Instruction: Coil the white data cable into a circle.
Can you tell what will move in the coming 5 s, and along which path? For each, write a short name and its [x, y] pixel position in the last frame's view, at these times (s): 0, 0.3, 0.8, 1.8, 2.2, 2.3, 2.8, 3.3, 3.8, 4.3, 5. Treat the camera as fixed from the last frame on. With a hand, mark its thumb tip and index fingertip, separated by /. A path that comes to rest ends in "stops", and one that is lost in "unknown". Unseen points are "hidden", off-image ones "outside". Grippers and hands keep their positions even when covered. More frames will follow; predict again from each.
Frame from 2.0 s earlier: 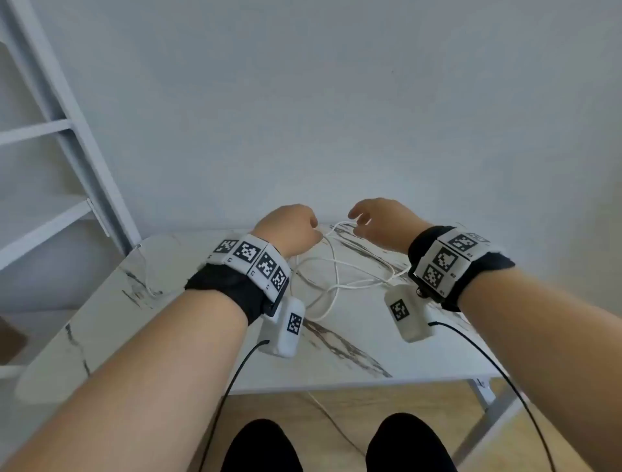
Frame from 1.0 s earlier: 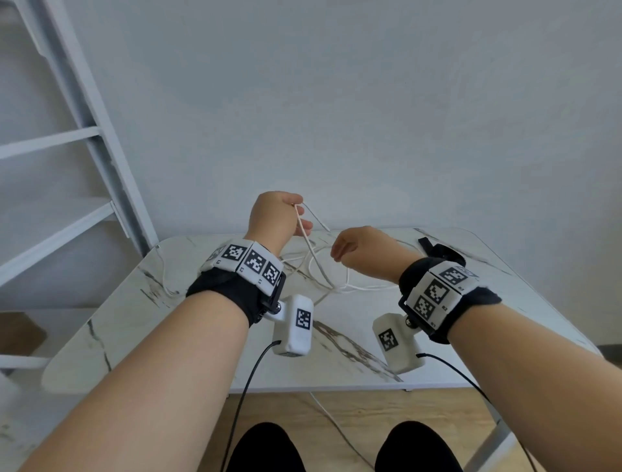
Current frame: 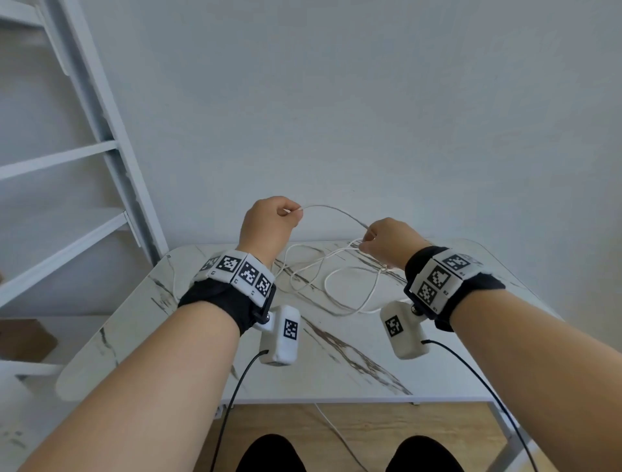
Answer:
white data cable: [330, 208] [334, 210] [322, 191] [349, 184] [331, 216] [324, 222] [326, 221] [327, 214] [332, 214] [337, 202] [336, 194]
left hand: [298, 208]/[300, 210] [316, 213]/[319, 213] [288, 227]/[295, 237] [324, 185]/[336, 185] [331, 180]/[336, 172] [326, 181]/[328, 173] [312, 193]/[319, 179] [310, 211]/[313, 196] [318, 217]/[328, 208] [331, 215]/[338, 225] [323, 198]/[332, 212]
right hand: [366, 244]/[367, 247] [345, 216]/[342, 212] [379, 199]/[367, 183] [374, 213]/[365, 208] [347, 238]/[331, 233] [338, 242]/[324, 237] [339, 223]/[326, 227] [335, 212]/[334, 210] [337, 207]/[340, 209] [346, 196]/[347, 199] [355, 210]/[351, 211]

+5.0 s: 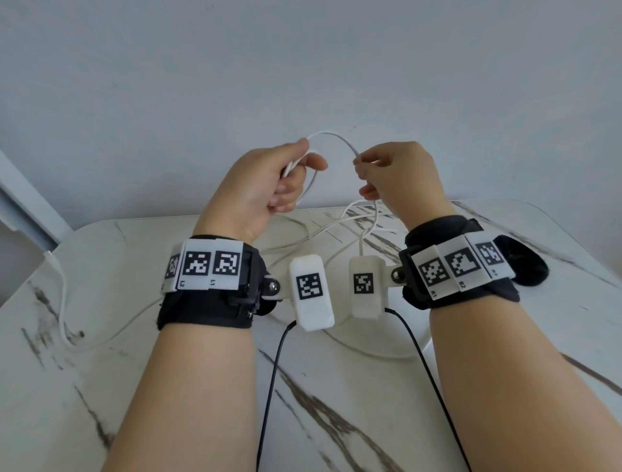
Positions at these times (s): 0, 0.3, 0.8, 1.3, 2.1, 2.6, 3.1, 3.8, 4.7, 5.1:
white data cable: [328, 133] [298, 140] [287, 162] [248, 137] [319, 165] [319, 148] [310, 140] [247, 146] [289, 145] [311, 169]
left hand: [305, 144]/[322, 170] [278, 122]/[312, 126] [250, 122]/[263, 109] [251, 145]/[236, 112] [305, 168]/[312, 192] [296, 162]/[312, 186] [303, 131]/[316, 159] [229, 115]/[233, 113] [302, 155]/[309, 143] [307, 153]/[333, 173]
right hand: [362, 162]/[354, 163] [335, 195]/[327, 189] [338, 219]/[324, 222] [311, 224]/[288, 222] [339, 149]/[349, 157] [339, 156]/[346, 158] [354, 152]/[341, 148] [321, 200]/[316, 202] [325, 158]/[332, 165] [326, 150]/[344, 149]

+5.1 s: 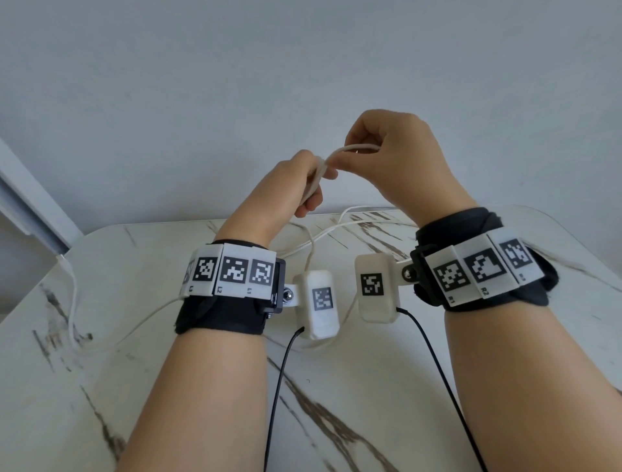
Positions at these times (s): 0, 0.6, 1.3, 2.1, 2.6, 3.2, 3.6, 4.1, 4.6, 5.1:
white data cable: [317, 175] [321, 181] [276, 142] [259, 163] [239, 141] [315, 182] [325, 177] [288, 157] [283, 147] [266, 152]
left hand: [313, 160]/[339, 179] [320, 172]/[346, 201] [272, 136]/[296, 143] [237, 130]/[261, 126] [251, 151]/[252, 135] [315, 161]/[330, 190] [332, 185]/[342, 199] [290, 151]/[307, 169] [284, 130]/[303, 148] [257, 121]/[283, 117]
right hand: [332, 157]/[349, 156] [362, 131]/[362, 134] [361, 161]/[343, 145] [314, 216]/[304, 219] [320, 193]/[322, 199] [351, 136]/[353, 141] [366, 128]/[368, 127] [389, 143]/[380, 131] [369, 159]/[361, 162] [324, 209]/[322, 211]

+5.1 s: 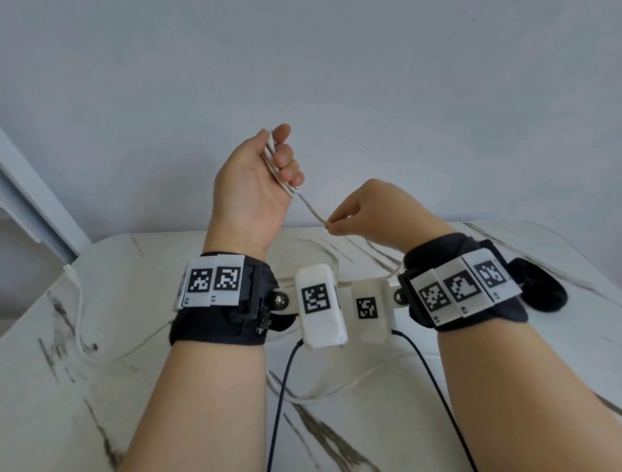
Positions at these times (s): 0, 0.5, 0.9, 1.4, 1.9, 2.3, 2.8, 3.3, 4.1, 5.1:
white data cable: [275, 167] [248, 145] [246, 144] [269, 168] [313, 192] [319, 194] [297, 154] [283, 154] [231, 150] [294, 176]
left hand: [266, 137]/[292, 135] [266, 148]/[270, 137] [270, 155]/[266, 142] [301, 184]/[297, 194] [330, 202]/[321, 214] [329, 168]/[343, 200] [297, 130]/[328, 153] [274, 120]/[313, 133] [243, 152]/[246, 141] [303, 180]/[310, 195]
right hand: [330, 224]/[328, 226] [320, 224]/[324, 226] [342, 193]/[341, 196] [363, 153]/[374, 166] [382, 136]/[375, 127] [391, 153]/[382, 139] [372, 185]/[365, 187] [349, 194]/[331, 196] [333, 232]/[325, 229] [331, 169]/[328, 177]

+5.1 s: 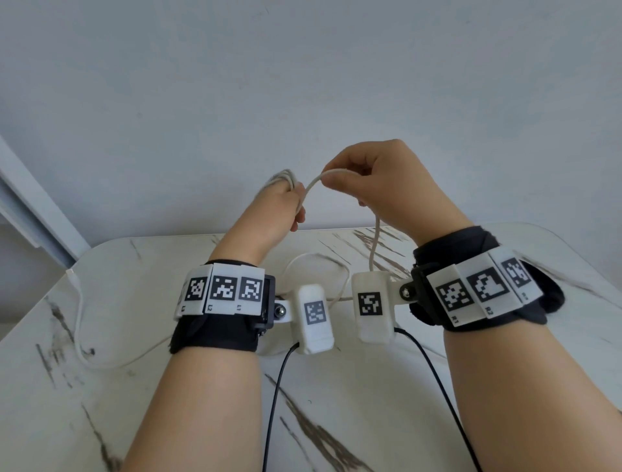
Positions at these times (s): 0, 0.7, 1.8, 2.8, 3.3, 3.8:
white data cable: [290, 179] [305, 189] [279, 171] [235, 151] [220, 144] [301, 183]
left hand: [299, 183]/[307, 198] [309, 170]/[327, 196] [274, 144]/[303, 169] [251, 149]/[258, 147] [254, 156]/[249, 146] [322, 178]/[320, 206]
right hand: [326, 173]/[323, 180] [362, 166]/[358, 147] [353, 199]/[343, 201] [311, 225]/[309, 230] [330, 205]/[318, 216] [337, 171]/[337, 170]

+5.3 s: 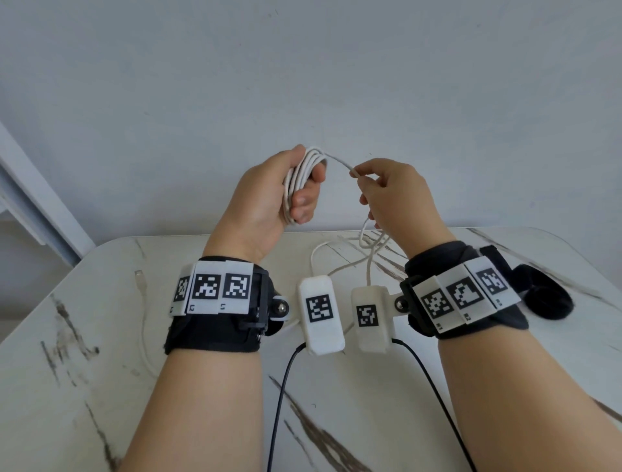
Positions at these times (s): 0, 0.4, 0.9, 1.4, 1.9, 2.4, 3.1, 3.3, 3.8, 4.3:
white data cable: [300, 175] [282, 171] [273, 170] [229, 154] [201, 160] [296, 187] [297, 159] [288, 151] [278, 173] [278, 177]
left hand: [301, 152]/[321, 182] [282, 154]/[306, 155] [267, 146]/[284, 140] [245, 154]/[251, 150] [231, 154]/[231, 161] [298, 194]/[310, 207] [299, 168]/[306, 184] [288, 159]/[300, 173] [280, 154]/[295, 174] [282, 154]/[295, 173]
right hand: [367, 173]/[351, 171] [337, 187]/[337, 214] [314, 215]/[311, 224] [313, 238]/[317, 243] [326, 217]/[320, 222] [342, 174]/[344, 174] [351, 200]/[365, 207] [346, 202]/[352, 204] [353, 171]/[353, 197] [355, 166]/[346, 180]

